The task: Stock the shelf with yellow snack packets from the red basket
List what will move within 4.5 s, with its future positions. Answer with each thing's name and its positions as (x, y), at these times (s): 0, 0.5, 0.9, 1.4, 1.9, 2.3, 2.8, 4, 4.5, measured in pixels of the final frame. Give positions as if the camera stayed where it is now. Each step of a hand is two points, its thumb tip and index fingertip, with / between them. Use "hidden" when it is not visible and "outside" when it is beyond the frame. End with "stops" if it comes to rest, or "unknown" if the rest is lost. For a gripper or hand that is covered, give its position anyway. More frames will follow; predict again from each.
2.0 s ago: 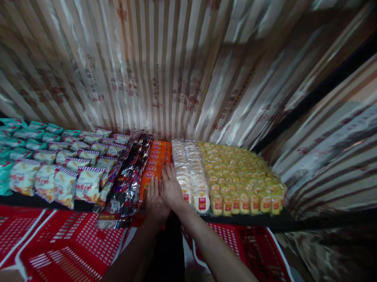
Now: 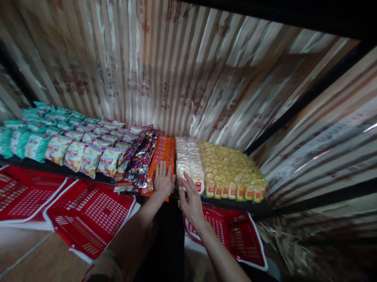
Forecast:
left hand: (173, 176)/(170, 166) (170, 227)/(174, 214) (106, 254)/(118, 235) outside outside outside/(1, 259) (39, 223)/(58, 214) (123, 179)/(126, 166) (134, 176)/(134, 164)
right hand: (181, 188)/(177, 179) (200, 238)/(194, 225) outside/(159, 264) outside outside/(60, 266) (44, 237)/(41, 226) (109, 179)/(108, 170) unknown

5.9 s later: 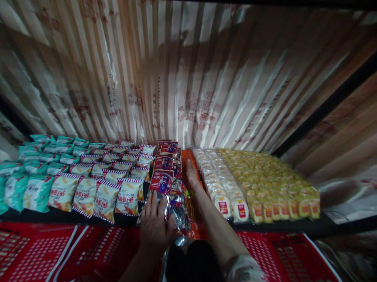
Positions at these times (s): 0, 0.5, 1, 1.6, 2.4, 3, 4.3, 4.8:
left hand: (169, 215)/(164, 199) (166, 210)/(164, 198) (161, 185)/(158, 179) (163, 182)/(158, 173) (166, 180)/(159, 172) (166, 180)/(158, 171) (164, 183)/(157, 173) (162, 182)/(156, 174)
right hand: (188, 159)/(183, 159) (181, 160)/(175, 160) (180, 161)/(175, 160) (178, 160)/(176, 159) (179, 160)/(176, 158) (177, 169)/(175, 167) unknown

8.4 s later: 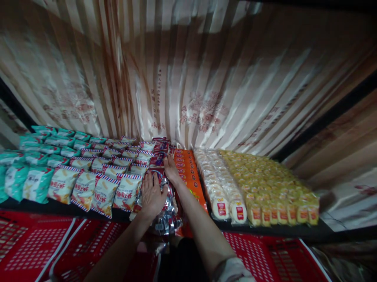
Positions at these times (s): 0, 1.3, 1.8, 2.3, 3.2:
left hand: (164, 185)/(154, 173) (158, 203)/(151, 188) (158, 204)/(150, 188) (158, 204)/(150, 187) (157, 210)/(150, 192)
right hand: (164, 156)/(167, 153) (171, 187)/(169, 183) (176, 185)/(173, 180) (174, 178)/(167, 175) (181, 194)/(180, 186)

